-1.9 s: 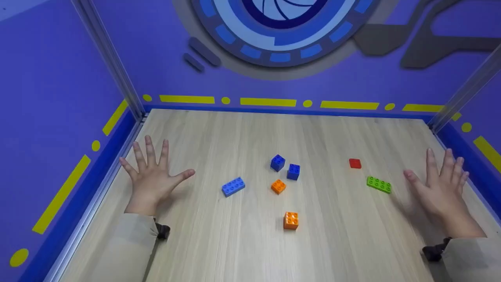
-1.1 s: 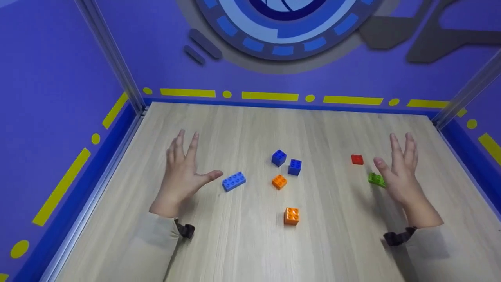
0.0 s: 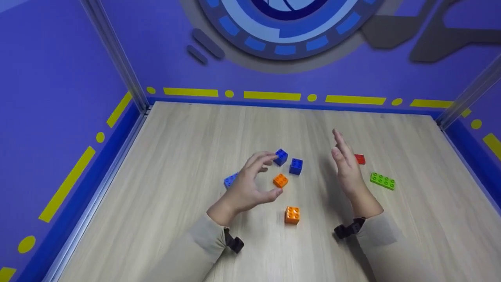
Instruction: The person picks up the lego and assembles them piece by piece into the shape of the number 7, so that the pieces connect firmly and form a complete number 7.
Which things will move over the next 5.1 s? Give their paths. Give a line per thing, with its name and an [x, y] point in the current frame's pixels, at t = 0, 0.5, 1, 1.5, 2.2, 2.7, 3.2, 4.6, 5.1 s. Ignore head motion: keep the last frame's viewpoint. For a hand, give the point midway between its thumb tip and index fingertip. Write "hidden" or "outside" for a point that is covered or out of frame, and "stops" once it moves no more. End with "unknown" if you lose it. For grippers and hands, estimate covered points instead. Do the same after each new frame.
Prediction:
dark blue square brick: [296, 166] [296, 166] [296, 166] [296, 166] [299, 165] [302, 172] [302, 188] [295, 209] [295, 209]
left hand: [283, 176] [291, 191] [296, 204] [297, 212] [297, 216] [297, 216] [296, 218] stops
right hand: [335, 142] [316, 153] [304, 166] [303, 166] [306, 167] [310, 171] [310, 186] [299, 211] [298, 212]

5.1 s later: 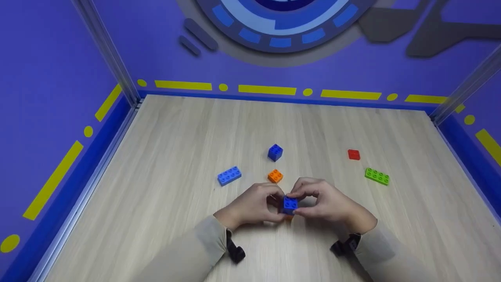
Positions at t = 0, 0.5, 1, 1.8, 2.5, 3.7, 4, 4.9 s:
dark blue square brick: [275, 152] [275, 152] [275, 152] [275, 152] [275, 153] [286, 154] [290, 159] [295, 188]
right hand: [293, 208] [293, 209] [291, 210] [297, 152] [281, 152] [292, 154] [296, 158] [301, 188]

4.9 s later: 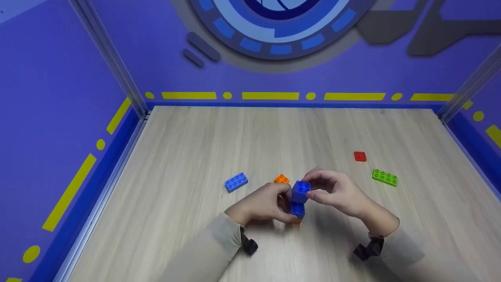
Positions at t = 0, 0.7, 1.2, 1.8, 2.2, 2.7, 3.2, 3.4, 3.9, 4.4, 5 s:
dark blue square brick: [301, 192] [300, 201] stops
right hand: [307, 192] [305, 201] [305, 204] [305, 207] [305, 205] [335, 188] [382, 172] [393, 170] [396, 177] [393, 186] [389, 179]

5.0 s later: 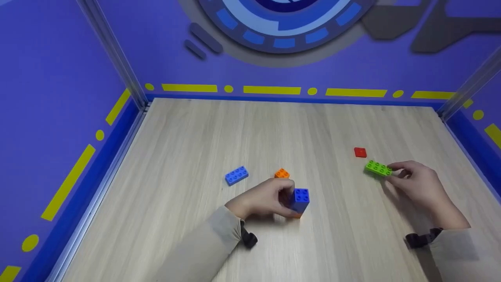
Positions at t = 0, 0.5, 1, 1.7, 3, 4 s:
lime green 2x4 plate: [378, 168] [367, 162] [350, 161] [321, 174] [295, 193] [297, 193]
left hand: [294, 210] [294, 210] [295, 211] [297, 211] [301, 206] [303, 199]
right hand: [389, 175] [377, 169] [360, 169] [331, 183] [308, 198] [308, 198]

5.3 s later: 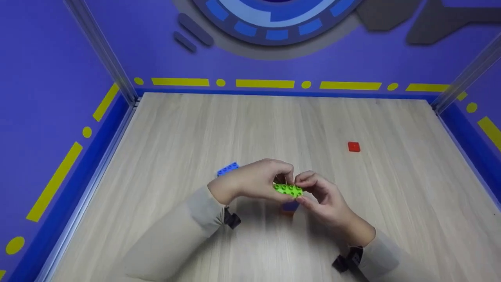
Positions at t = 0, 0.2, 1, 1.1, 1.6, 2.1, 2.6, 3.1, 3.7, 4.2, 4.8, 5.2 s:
red square plate: [354, 146] [354, 146] [354, 146] [354, 146] [354, 146] [354, 146] [350, 148] [336, 137] [315, 133] [276, 155] [264, 175] [267, 184]
left hand: [293, 196] [291, 180] [333, 132] [338, 129] [351, 141] [358, 148] [352, 153] [337, 142] [315, 139] [279, 161] [270, 180] [273, 190]

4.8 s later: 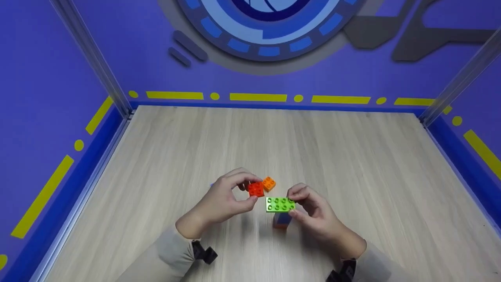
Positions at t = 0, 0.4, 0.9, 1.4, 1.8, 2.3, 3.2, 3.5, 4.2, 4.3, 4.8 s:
red square plate: [256, 190] [259, 199] [260, 203] [258, 204] [258, 204] [257, 206] [258, 207] [260, 206] stops
light blue 2x4 brick: [221, 184] [221, 184] [221, 184] [221, 184] [221, 184] [221, 184] [221, 184] [221, 184] [221, 185] [223, 183] [249, 164]
left hand: [262, 194] [266, 204] [270, 207] [270, 209] [269, 211] [269, 212] [268, 214] [271, 213] stops
right hand: [292, 209] [293, 209] [292, 208] [292, 208] [292, 209] [285, 201] [242, 170] [236, 179] [235, 183] [236, 181] [261, 167]

